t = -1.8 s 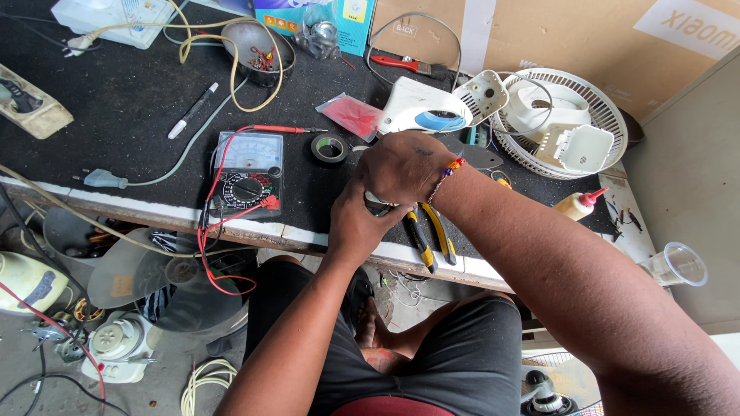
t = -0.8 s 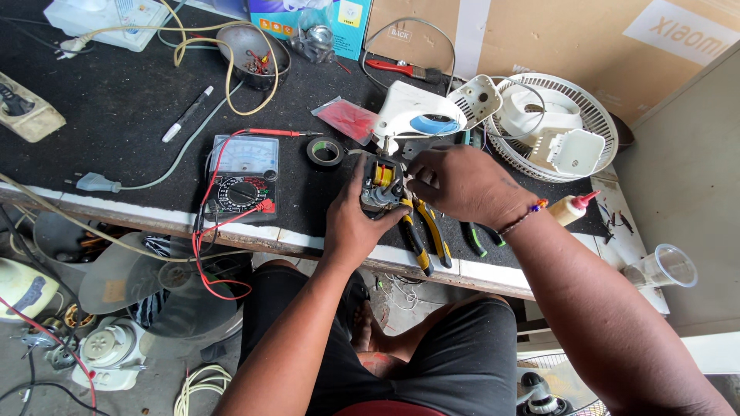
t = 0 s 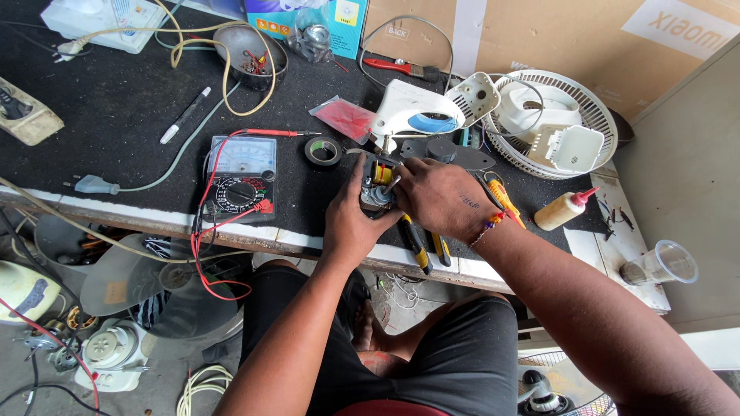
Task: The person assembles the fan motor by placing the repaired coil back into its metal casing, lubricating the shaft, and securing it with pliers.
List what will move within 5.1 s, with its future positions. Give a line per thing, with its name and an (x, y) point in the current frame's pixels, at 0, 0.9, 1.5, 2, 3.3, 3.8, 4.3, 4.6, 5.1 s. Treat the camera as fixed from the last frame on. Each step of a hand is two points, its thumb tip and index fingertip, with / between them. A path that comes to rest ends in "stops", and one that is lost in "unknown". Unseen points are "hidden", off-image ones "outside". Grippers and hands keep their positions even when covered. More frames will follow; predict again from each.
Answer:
yellow and black pliers: (423, 240) (423, 240) (423, 240) (423, 240) (423, 240) (423, 240) (423, 240) (423, 240) (416, 205)
right hand: (394, 192)/(408, 190) (397, 190)/(413, 188) (396, 189)/(409, 182) (396, 191)/(409, 187) (395, 194)/(410, 191) (415, 217)/(427, 231) unknown

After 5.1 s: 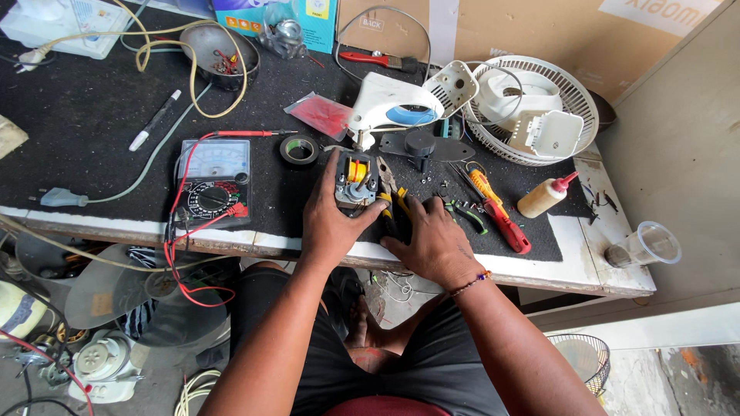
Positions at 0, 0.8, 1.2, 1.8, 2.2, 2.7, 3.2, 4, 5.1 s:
yellow and black pliers: (392, 199) (436, 180) (421, 176) (420, 136) (411, 137) (412, 136) (407, 136) (397, 131) (390, 133)
right hand: (384, 244)/(408, 201) (442, 174)/(445, 162) (441, 158)/(436, 134) (485, 84)/(461, 81) (472, 78)/(457, 89) (477, 81)/(446, 64) (467, 81)/(433, 62) (461, 95)/(396, 67) (421, 84)/(395, 66)

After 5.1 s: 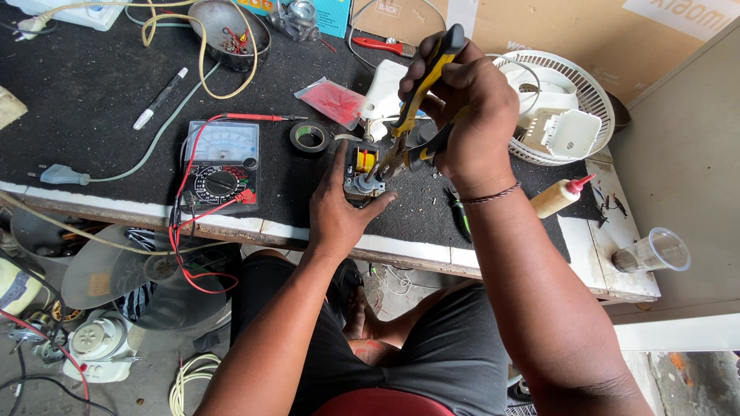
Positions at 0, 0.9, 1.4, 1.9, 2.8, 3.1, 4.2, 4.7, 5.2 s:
yellow and black pliers: (417, 125) (419, 124) (423, 121) (433, 123) (431, 117) (425, 118) (427, 116) (424, 116) (410, 124)
right hand: (453, 74)/(425, 53) (447, 59)/(432, 34) (477, 75)/(437, 28) (513, 88)/(461, 42) (518, 78)/(458, 39) (505, 77)/(443, 43) (513, 71)/(447, 44) (509, 70)/(440, 37) (481, 78)/(405, 53)

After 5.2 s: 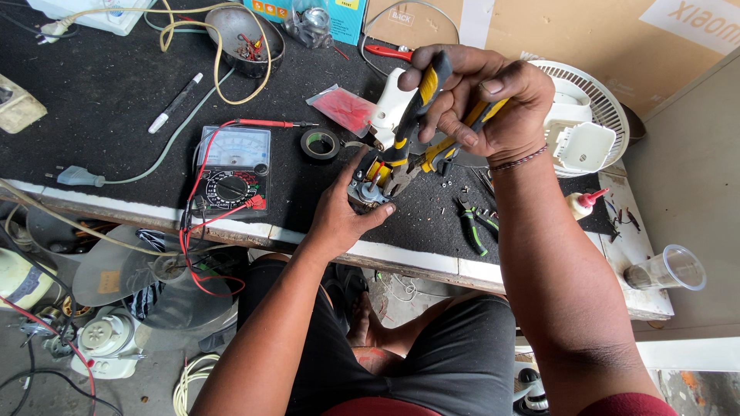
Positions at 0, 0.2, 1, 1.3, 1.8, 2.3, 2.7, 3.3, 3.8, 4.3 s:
yellow and black pliers: (421, 136) (417, 136) (424, 139) (429, 140) (432, 145) (433, 143) (467, 107) (392, 125) (391, 127) (385, 129)
left hand: (391, 209)/(366, 147) (391, 208)/(366, 147) (393, 211)/(370, 148) (394, 211)/(369, 148) (396, 210)/(367, 150) (396, 211)/(367, 150) (407, 213)/(360, 146) stops
right hand: (494, 93)/(417, 66) (485, 91)/(410, 68) (483, 84)/(425, 88) (486, 89)/(432, 83) (483, 106)/(443, 76) (504, 117)/(455, 57) (585, 52)/outside (445, 81)/(410, 15) (442, 82)/(398, 29) (418, 96)/(388, 56)

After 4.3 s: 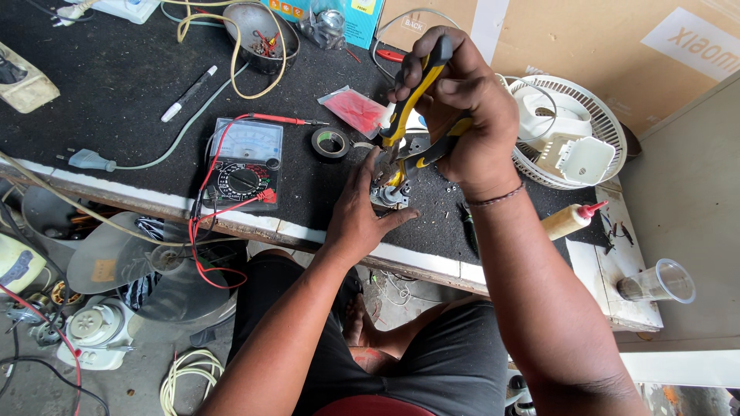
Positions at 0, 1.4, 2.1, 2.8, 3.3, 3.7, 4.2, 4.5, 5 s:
yellow and black pliers: (413, 127) (414, 124) (424, 125) (413, 123) (407, 121) (399, 118) (418, 121) stops
right hand: (448, 97)/(421, 58) (444, 77)/outside (469, 103)/(452, 17) (437, 94)/(423, 45) (424, 73)/(423, 38) (403, 86)/(422, 3) (460, 105)/(433, 4) (467, 110)/(427, 17) (457, 99)/(431, 56)

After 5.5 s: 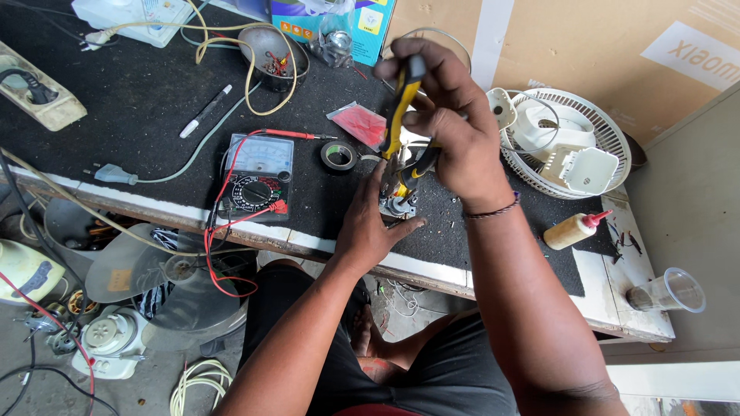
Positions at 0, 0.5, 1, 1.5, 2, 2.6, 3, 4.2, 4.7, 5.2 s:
small fan motor with yellow coil: (399, 199) (399, 193) (400, 195) (395, 195) (390, 192) (399, 201) (416, 204) (386, 199) stops
yellow and black pliers: (406, 141) (533, 123) (516, 201) (472, 217) stops
left hand: (423, 220)/(382, 161) (424, 222)/(383, 162) (427, 224)/(385, 159) (422, 224)/(379, 158) (416, 220)/(371, 158) (397, 222)/(388, 174) (422, 236)/(417, 186) (389, 199)/(372, 171) (387, 198)/(370, 167) (384, 194)/(370, 166)
right hand: (416, 123)/(400, 49) (641, 60)/(644, 30) (485, 211)/(488, 189) (393, 294)/(389, 270) (398, 277)/(400, 238) (382, 220)/(415, 187) (411, 220)/(420, 198) (415, 220)/(416, 228) (414, 214)/(412, 241) (409, 229)/(408, 218)

